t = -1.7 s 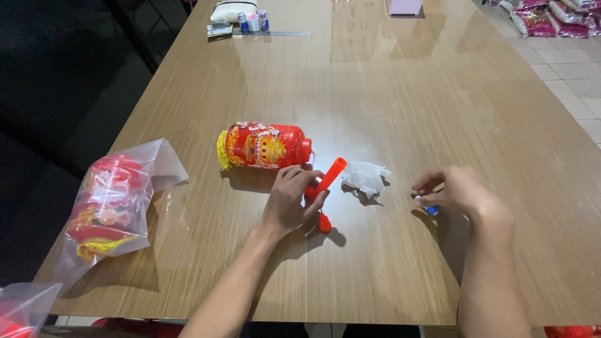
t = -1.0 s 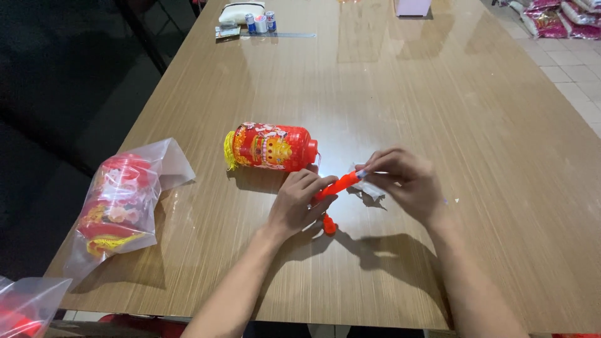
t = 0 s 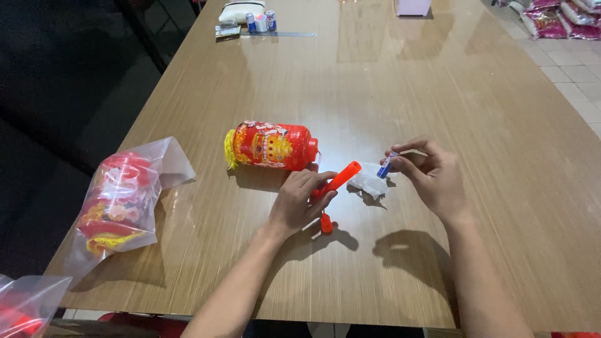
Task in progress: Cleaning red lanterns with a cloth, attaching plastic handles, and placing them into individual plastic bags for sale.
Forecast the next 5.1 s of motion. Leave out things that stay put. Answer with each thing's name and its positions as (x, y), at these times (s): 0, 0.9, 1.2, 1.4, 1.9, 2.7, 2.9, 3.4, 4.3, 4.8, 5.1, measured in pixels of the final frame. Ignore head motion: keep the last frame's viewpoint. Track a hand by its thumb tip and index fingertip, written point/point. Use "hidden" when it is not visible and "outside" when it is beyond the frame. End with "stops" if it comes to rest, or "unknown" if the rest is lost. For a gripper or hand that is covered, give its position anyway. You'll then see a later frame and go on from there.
red plastic handle tube: (339, 179) (346, 182) (369, 168) (370, 169) (350, 186) stops
blue and white battery: (386, 166) (362, 174) (387, 155) (385, 156) hidden hidden hidden hidden hidden hidden hidden
red wired handle cap: (326, 223) (326, 223) (326, 223) (325, 211) (322, 181) (320, 183) stops
left hand: (334, 192)/(336, 175) (339, 198)/(340, 181) (332, 217)/(329, 205) (338, 220)/(339, 214) (328, 182)/(324, 170) (332, 189)/(329, 175) (330, 191)/(327, 179) stops
right hand: (392, 160)/(393, 149) (344, 190)/(346, 169) (367, 173)/(379, 150) (368, 172)/(387, 154) (338, 194)/(341, 175) (341, 196)/(341, 181) (339, 195)/(341, 181) (336, 194)/(338, 181) (338, 202)/(342, 181) (340, 192)/(341, 186) (340, 193)/(345, 181)

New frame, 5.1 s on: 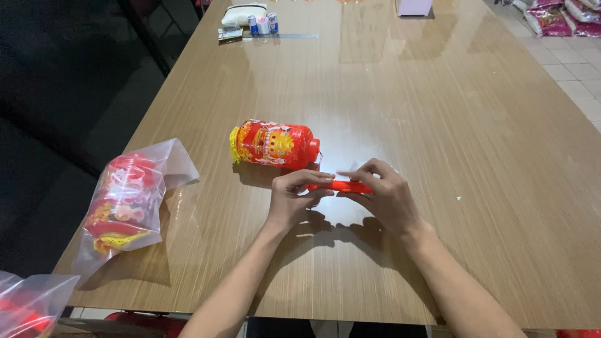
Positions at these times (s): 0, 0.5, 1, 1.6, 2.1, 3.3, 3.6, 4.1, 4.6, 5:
left hand: (335, 191)/(333, 179) (334, 193)/(333, 182) (336, 193)/(340, 176) (340, 199)/(324, 187) (336, 195)/(333, 186) (329, 190)/(328, 179) (330, 191)/(327, 178) (330, 187)/(328, 172) stops
right hand: (341, 191)/(346, 180) (339, 193)/(346, 187) (345, 188)/(346, 187) (347, 196)/(349, 182) (344, 195)/(343, 194) (353, 191)/(353, 177) stops

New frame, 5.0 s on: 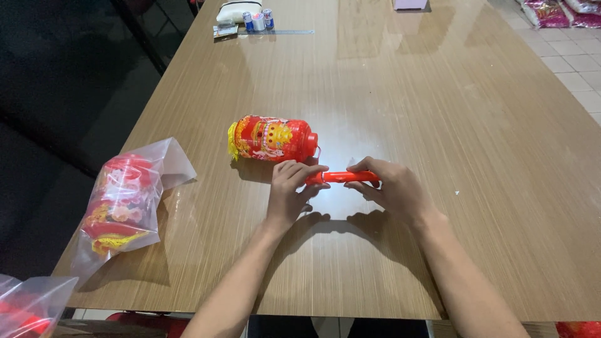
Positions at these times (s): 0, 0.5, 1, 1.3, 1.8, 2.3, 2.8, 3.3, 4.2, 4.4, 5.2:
red plastic handle tube: (351, 177) (346, 180) (349, 185) (350, 183) (346, 183) (346, 186) (346, 186) (350, 188) (346, 189) (348, 188) (353, 183)
red wired handle cap: (315, 177) (318, 180) (320, 185) (322, 183) (318, 184) hidden hidden hidden hidden hidden (326, 184)
left hand: (325, 185)/(326, 168) (327, 188)/(325, 175) (328, 193)/(326, 179) (328, 191)/(327, 176) (327, 190)/(320, 188) (334, 195)/(326, 185) (330, 191)/(325, 182) (329, 192)/(327, 183) (331, 194)/(327, 182) stops
right hand: (351, 185)/(350, 171) (348, 186)/(348, 174) (346, 186)/(348, 186) (345, 187)/(346, 183) (349, 188)/(350, 178) (347, 176)/(352, 193) (345, 190)/(346, 183) (343, 196)/(347, 184) (337, 197)/(336, 175) (344, 195)/(345, 180) (347, 190)/(349, 179)

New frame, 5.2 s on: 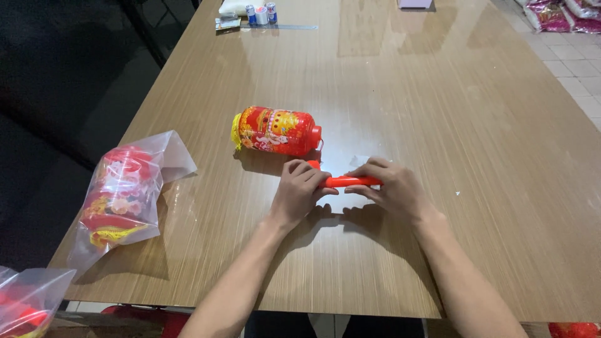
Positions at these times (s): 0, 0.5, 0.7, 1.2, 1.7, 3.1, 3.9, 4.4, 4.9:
left hand: (336, 191)/(329, 179) (335, 189)/(326, 177) (335, 187)/(328, 176) (336, 191)/(323, 179) (336, 193)/(326, 180) (334, 188)/(332, 181) (335, 189)/(332, 180) (336, 191)/(333, 179) (319, 189)/(307, 150)
right hand: (350, 189)/(351, 178) (348, 186)/(347, 174) (351, 182)/(351, 184) (353, 186)/(351, 179) (351, 193)/(356, 203) (346, 190)/(348, 200) (345, 192)/(340, 196) (344, 189)/(342, 196) (343, 188)/(345, 199)

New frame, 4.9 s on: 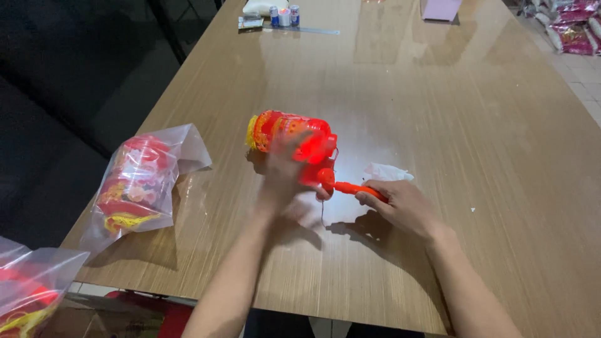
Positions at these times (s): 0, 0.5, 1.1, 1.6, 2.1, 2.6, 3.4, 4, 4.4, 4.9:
red lantern with yellow tassel: (292, 137) (299, 131) (322, 153) (338, 151) (331, 151) (327, 160) (324, 162) (326, 164) (315, 146) (294, 160)
red plastic handle tube: (365, 192) (393, 162) (402, 159) (421, 159) (417, 161) (419, 158) (426, 157) (423, 159) (391, 160) (369, 185)
red wired handle cap: (342, 187) (386, 139) (402, 128) (427, 135) (422, 136) (425, 133) (434, 130) (432, 134) hidden hidden
left hand: (331, 193)/(323, 152) (306, 158)/(277, 126) (293, 147)/(319, 145) (345, 187)/(309, 128) (315, 164)/(308, 127) (288, 159)/(321, 148) (282, 158)/(318, 148) (286, 163)/(318, 152) (313, 168)/(311, 129) (348, 184)/(354, 169)
right hand: (356, 193)/(357, 204) (390, 163)/(378, 176) (408, 153)/(388, 159) (437, 151)/(414, 174) (436, 151)/(409, 178) (435, 152)/(408, 166) (442, 156)/(412, 169) (440, 155)/(413, 172) (389, 167)/(382, 174) (362, 187)/(354, 182)

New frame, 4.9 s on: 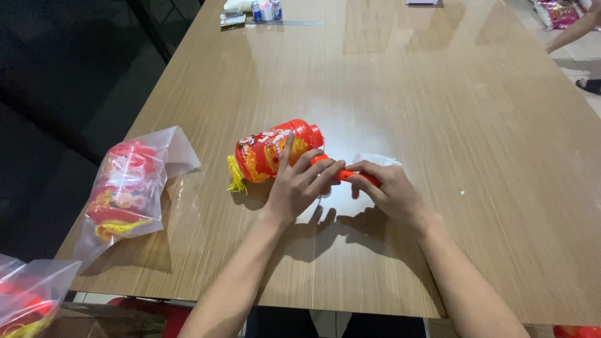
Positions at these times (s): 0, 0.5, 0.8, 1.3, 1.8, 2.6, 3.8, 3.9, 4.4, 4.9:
red plastic handle tube: (357, 177) (353, 183) (356, 176) (355, 173) (352, 173) (365, 163) (314, 161) (318, 168) (331, 184) (331, 184)
blue and white battery: hidden hidden hidden hidden hidden hidden (392, 163) (398, 171) (415, 204) (415, 204)
blue and white battery: hidden hidden hidden hidden hidden hidden hidden hidden (428, 178) (439, 160)
left hand: (337, 177)/(342, 161) (341, 193)/(325, 180) (338, 190)/(322, 178) (337, 186)/(320, 175) (336, 184)/(322, 173) (336, 202)/(333, 176) (301, 157)/(297, 149) (311, 164)/(304, 154) (334, 176)/(324, 170) (328, 175)/(319, 170)
right hand: (349, 179)/(342, 174) (352, 181)/(347, 181) (348, 185)/(349, 164) (349, 182)/(353, 164) (346, 184)/(350, 164) (356, 172)/(370, 133) (397, 137)/(388, 157) (400, 145)/(398, 158) (399, 192)/(410, 178) (442, 149)/(441, 156)

